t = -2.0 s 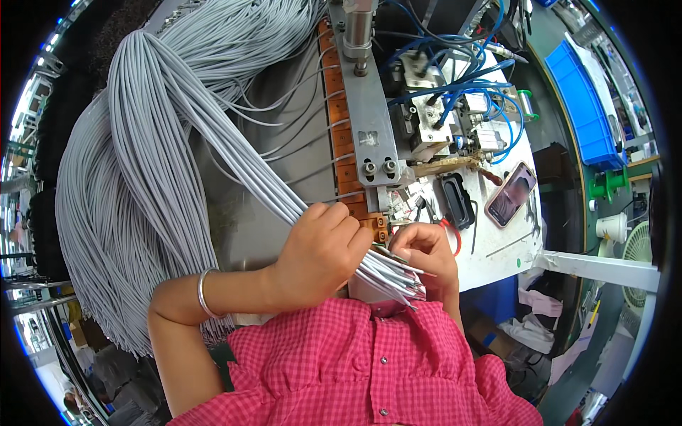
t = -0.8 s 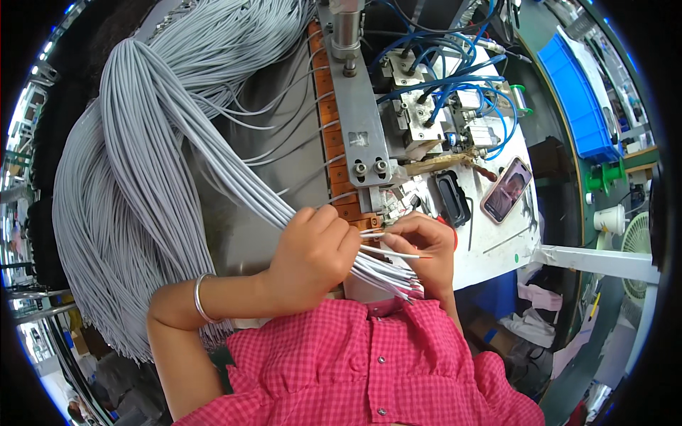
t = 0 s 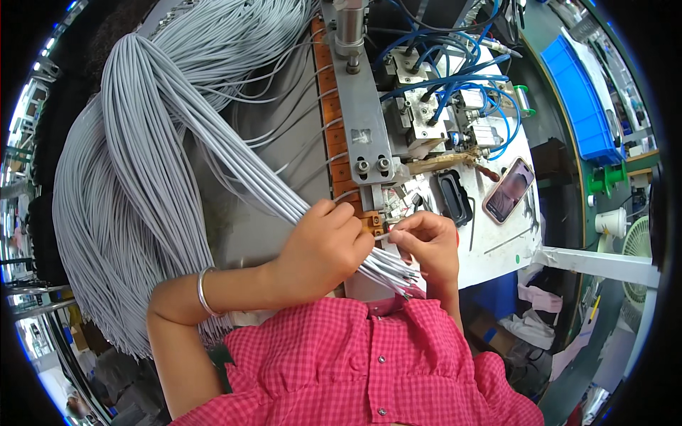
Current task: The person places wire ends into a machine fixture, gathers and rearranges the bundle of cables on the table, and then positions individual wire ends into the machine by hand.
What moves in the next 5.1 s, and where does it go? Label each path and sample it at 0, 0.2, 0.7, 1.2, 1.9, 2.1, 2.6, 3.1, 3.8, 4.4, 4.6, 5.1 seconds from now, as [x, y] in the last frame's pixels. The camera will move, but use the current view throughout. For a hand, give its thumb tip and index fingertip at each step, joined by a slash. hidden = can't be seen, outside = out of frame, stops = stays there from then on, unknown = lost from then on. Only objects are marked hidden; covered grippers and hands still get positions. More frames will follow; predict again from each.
right hand: [394, 230]/[394, 229] [394, 221]/[395, 225] [392, 224]/[395, 229] [397, 226]/[399, 219] [387, 244]/[388, 240] [394, 234]/[397, 234] [390, 222]/[390, 223] [396, 233]/[394, 227] [393, 229]/[398, 233] [401, 226]/[398, 222] [403, 232]/[401, 226] [390, 252]/[389, 244]

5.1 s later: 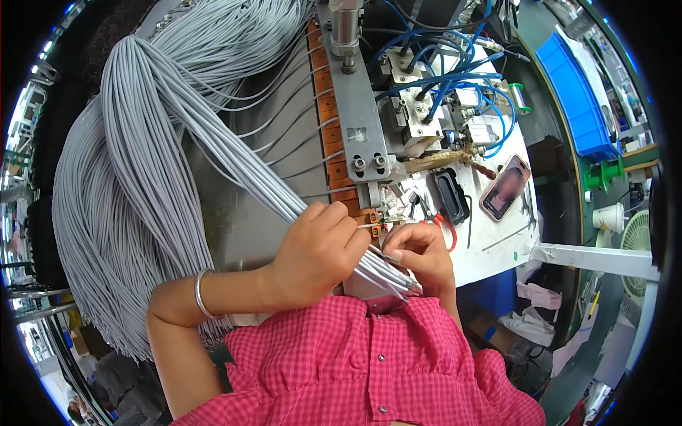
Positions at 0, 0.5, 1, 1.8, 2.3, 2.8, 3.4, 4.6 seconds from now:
right hand: [387, 250]/[386, 242] [391, 232]/[396, 232] [386, 222]/[389, 225] [396, 233]/[395, 226] [393, 231]/[398, 229] [388, 216]/[389, 224] [391, 226]/[395, 221] [393, 221]/[395, 225]

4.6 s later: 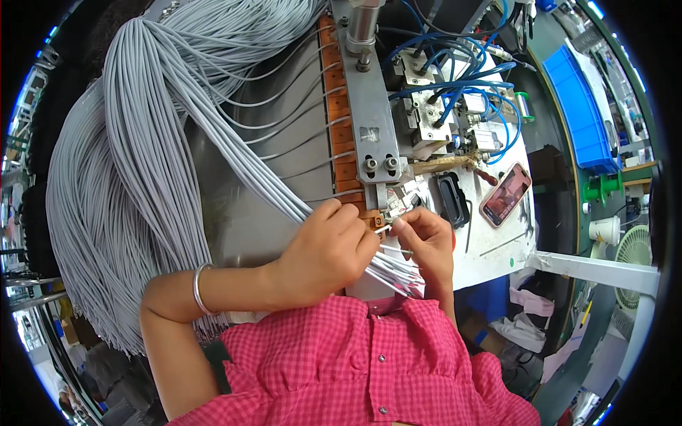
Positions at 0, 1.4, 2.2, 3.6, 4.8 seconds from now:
bundle of grey cables: [250, 170] [250, 155] [242, 157] [243, 161] [247, 164]
left hand: [353, 253]/[355, 245] [361, 254]/[360, 249] [350, 248]/[347, 245] [350, 247]/[364, 229] [353, 248]/[352, 242]
right hand: [396, 223]/[397, 227] [394, 234]/[400, 232] [389, 222]/[390, 230] [401, 224]/[398, 220] [413, 218]/[406, 218]

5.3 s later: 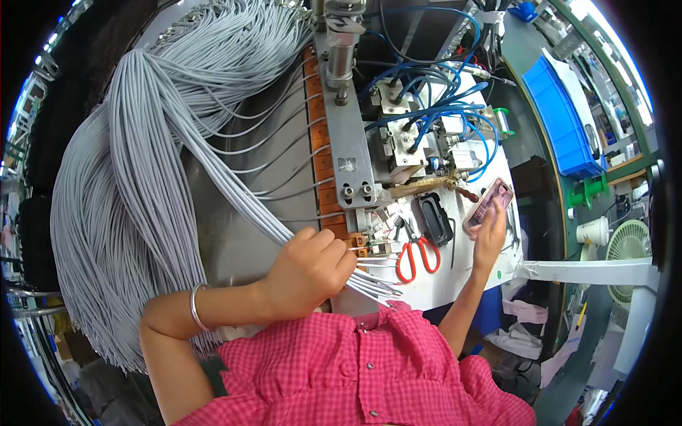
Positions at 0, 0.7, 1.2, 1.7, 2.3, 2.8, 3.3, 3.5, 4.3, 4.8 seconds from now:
left hand: [335, 270]/[340, 259] [327, 267]/[346, 242] [321, 269]/[334, 254] [335, 269]/[342, 264] [326, 268]/[340, 255] [323, 271]/[340, 250] [322, 275]/[335, 260] [329, 275]/[343, 265] [333, 265]/[333, 257] [329, 266]/[348, 248]
right hand: [490, 207]/[489, 200] [385, 245]/[388, 236] [371, 258]/[368, 251] [373, 243]/[373, 245] [380, 250]/[377, 242] [378, 248]/[376, 244] [373, 264]/[373, 258] [373, 248]/[377, 250] [382, 242]/[378, 234] [380, 249]/[379, 238]

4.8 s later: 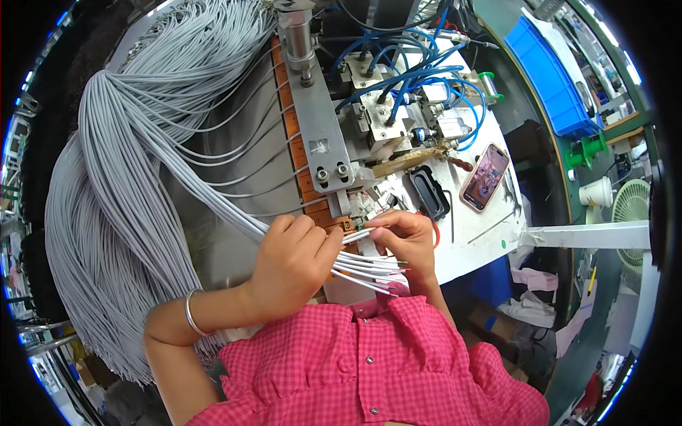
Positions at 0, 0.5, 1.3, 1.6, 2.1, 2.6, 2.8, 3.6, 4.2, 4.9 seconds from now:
left hand: [319, 255]/[335, 234] [312, 264]/[329, 242] [320, 259]/[331, 250] [314, 260]/[319, 248] [311, 259]/[321, 247] [308, 263]/[320, 251] [315, 264]/[326, 254] [310, 255]/[318, 250] [314, 258]/[317, 250] [320, 258]/[324, 250]
right hand: [371, 230]/[369, 219] [368, 230]/[367, 225] [363, 224]/[366, 228] [361, 230]/[361, 231] [357, 239]/[355, 232] [358, 259]/[351, 253] [365, 239]/[366, 238] [360, 221]/[365, 229] stops

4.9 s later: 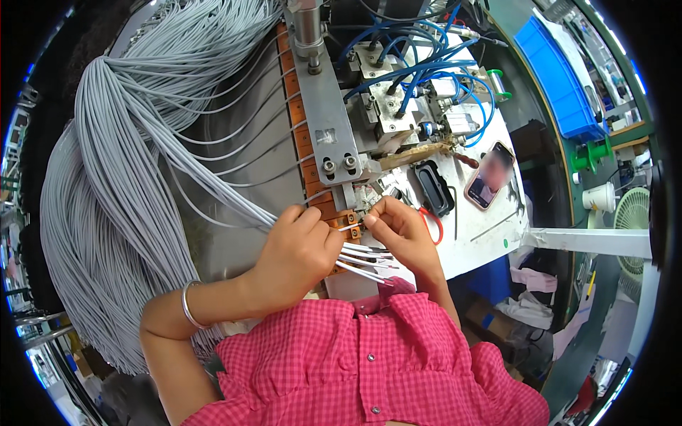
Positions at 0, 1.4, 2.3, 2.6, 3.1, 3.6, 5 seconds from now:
left hand: [322, 252]/[326, 243] [320, 251]/[339, 227] [326, 258]/[339, 248] [316, 253]/[322, 245] [321, 253]/[334, 238] [324, 251]/[321, 250] [319, 256]/[323, 248]
right hand: [366, 220]/[369, 224] [376, 220]/[376, 216] [372, 222]/[376, 223] [365, 219]/[368, 225] [373, 225]/[371, 218] [373, 232]/[375, 230] [365, 251]/[362, 247]

